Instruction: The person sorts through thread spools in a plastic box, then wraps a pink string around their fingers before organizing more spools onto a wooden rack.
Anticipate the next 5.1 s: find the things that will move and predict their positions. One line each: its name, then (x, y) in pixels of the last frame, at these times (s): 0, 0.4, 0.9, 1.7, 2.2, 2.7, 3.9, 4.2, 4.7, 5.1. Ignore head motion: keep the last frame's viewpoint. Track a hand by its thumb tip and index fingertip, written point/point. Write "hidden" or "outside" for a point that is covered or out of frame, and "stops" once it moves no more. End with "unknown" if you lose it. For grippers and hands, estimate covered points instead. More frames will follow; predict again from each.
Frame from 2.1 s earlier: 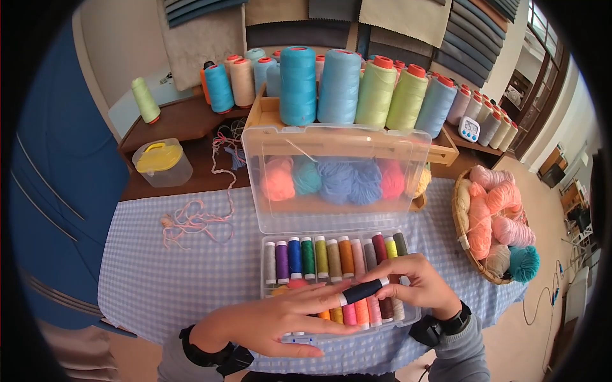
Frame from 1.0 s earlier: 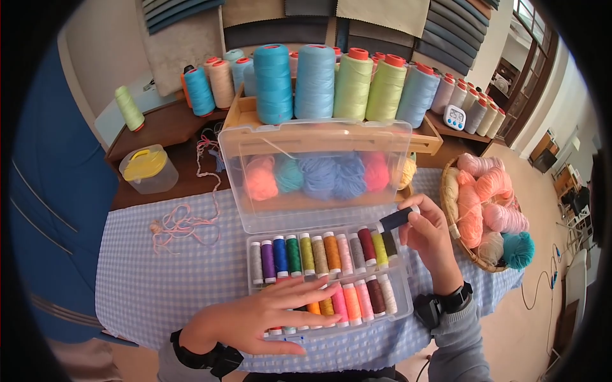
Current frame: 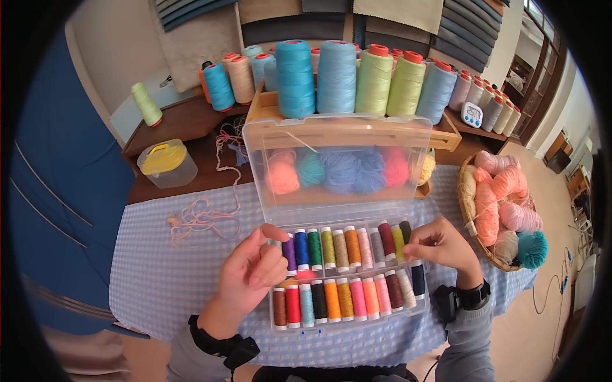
left hand: (253, 230)/(284, 237) (272, 248)/(309, 257) (284, 259)/(308, 254) (287, 258)/(300, 233) (257, 232)/(265, 211) (251, 227)/(259, 207) (271, 237)/(271, 207) (247, 225)/(249, 205) (246, 223)/(247, 201) (241, 218)/(234, 189)
right hand: (404, 252)/(411, 259) (416, 222)/(415, 242) (428, 201)/(421, 224) (431, 196)/(423, 217) (429, 204)/(421, 229) (417, 244)/(417, 265) (436, 192)/(422, 209) (435, 193)/(421, 205) (435, 194)/(421, 199) (438, 192)/(424, 191)

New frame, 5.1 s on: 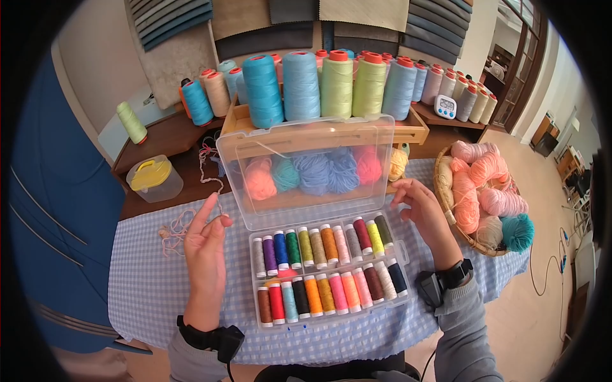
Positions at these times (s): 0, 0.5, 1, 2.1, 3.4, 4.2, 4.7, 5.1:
clear plastic thread box: (328, 268) (328, 268) (328, 267) (328, 269) (329, 256) (113, 257) (109, 266) (109, 266)
left hand: (221, 223)/(214, 198) (225, 222)/(222, 200) (213, 218)/(215, 204) (231, 218)/(246, 215) (278, 293)/(280, 272) (99, 291)/(106, 280) (81, 300)/(72, 292) (270, 235)/(287, 215)
right hand: (409, 185)/(396, 186) (412, 182)/(388, 168) (419, 180)/(394, 175) (389, 202)/(378, 213) (394, 203)/(382, 227) (391, 212)/(366, 216) stops

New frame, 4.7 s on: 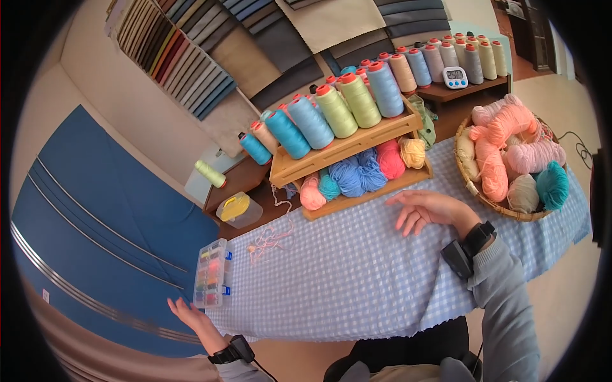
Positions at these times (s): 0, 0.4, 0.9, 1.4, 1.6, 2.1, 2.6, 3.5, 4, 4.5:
turquoise thread cone: (287, 134) (287, 134) (287, 134) (287, 134) (287, 134) (287, 134) (287, 134) (289, 142) (227, 153) (238, 180)
light blue thread cone: (311, 123) (311, 123) (311, 123) (311, 123) (311, 123) (311, 123) (311, 123) (312, 127) (224, 132) (242, 161)
left hand: (180, 296)/(173, 294) (305, 229)/(319, 215) (334, 223)/(345, 212) (340, 228)/(346, 214) (337, 225)/(346, 214) (328, 222)/(336, 210) (263, 178)/(251, 159) (312, 117)/(293, 106) (210, 127)/(201, 134) (245, 155)/(229, 151)
right hand: (402, 199)/(390, 204) (404, 195)/(392, 202) (401, 201)/(390, 202) (353, 99)/(336, 79) (362, 85)/(351, 63) (374, 127)/(374, 106) (350, 229)/(338, 232) (354, 226)/(342, 229) stops

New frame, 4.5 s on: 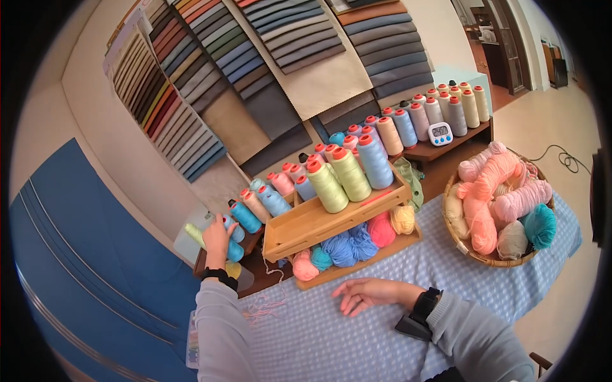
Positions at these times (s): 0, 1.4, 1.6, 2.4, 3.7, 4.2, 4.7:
turquoise thread cone: (229, 248) (230, 251) (230, 249) (231, 235) stops
pale green thread cone: (327, 187) (327, 187) (327, 187) (327, 187) (333, 196) (280, 206) (194, 264)
pale green thread cone: (352, 175) (352, 175) (352, 175) (352, 175) (351, 178) (288, 179) (205, 250)
left hand: (237, 224)/(220, 219) (231, 241)/(212, 226) (232, 243)/(213, 227) (241, 244)/(225, 238) (354, 175)/(346, 148) (281, 180)/(275, 164) (200, 242)/(192, 239)

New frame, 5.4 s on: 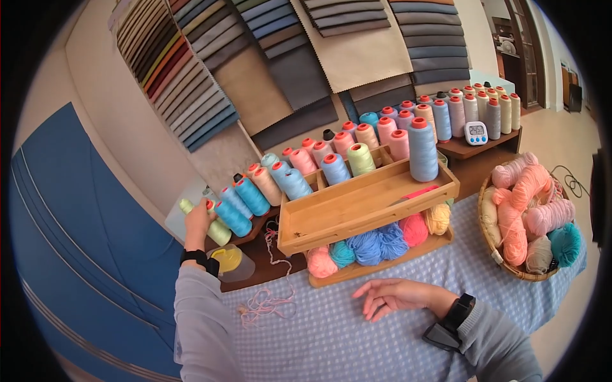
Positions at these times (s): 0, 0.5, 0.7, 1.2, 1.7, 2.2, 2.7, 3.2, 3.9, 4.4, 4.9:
pale green thread cone: (201, 222) (209, 205) stops
periwinkle blue thread cone: (423, 150) (423, 150) (423, 150) (423, 150) (423, 150) (423, 150) (423, 150) (423, 150) (385, 167) (187, 212) (219, 228)
left hand: (216, 214)/(206, 203) (220, 226)/(198, 194) (219, 226)/(192, 198) (222, 224)/(209, 213) (228, 222)/(220, 208) (234, 214)/(229, 204) (197, 205)/(188, 185) (401, 144)/(395, 108) (381, 169)/(366, 144) (177, 211)/(169, 197) (215, 222)/(204, 209)

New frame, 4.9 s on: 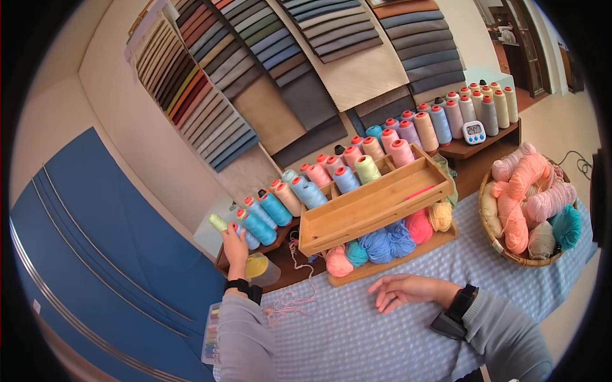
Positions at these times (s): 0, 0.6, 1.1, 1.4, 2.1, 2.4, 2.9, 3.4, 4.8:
pale green thread cone: (367, 169) (367, 169) (367, 169) (367, 169) (367, 169) (367, 169) (367, 169) (367, 169) (348, 161)
pink thread cone: (402, 153) (402, 153) (402, 153) (402, 153) (402, 153) (402, 153) (402, 153) (402, 153) (389, 147)
left hand: (243, 232)/(233, 221) (234, 222)/(219, 220) (387, 271)/(403, 274) (369, 268)/(385, 260) (373, 269)/(386, 260) (376, 268)/(388, 260) unknown
right hand: (383, 290)/(371, 292) (383, 291)/(370, 293) (388, 281)/(375, 295) (384, 287)/(374, 289) (369, 173)/(357, 154) (384, 173)/(363, 150) (375, 169)/(365, 151) (381, 168)/(365, 151) (358, 158)/(358, 143)

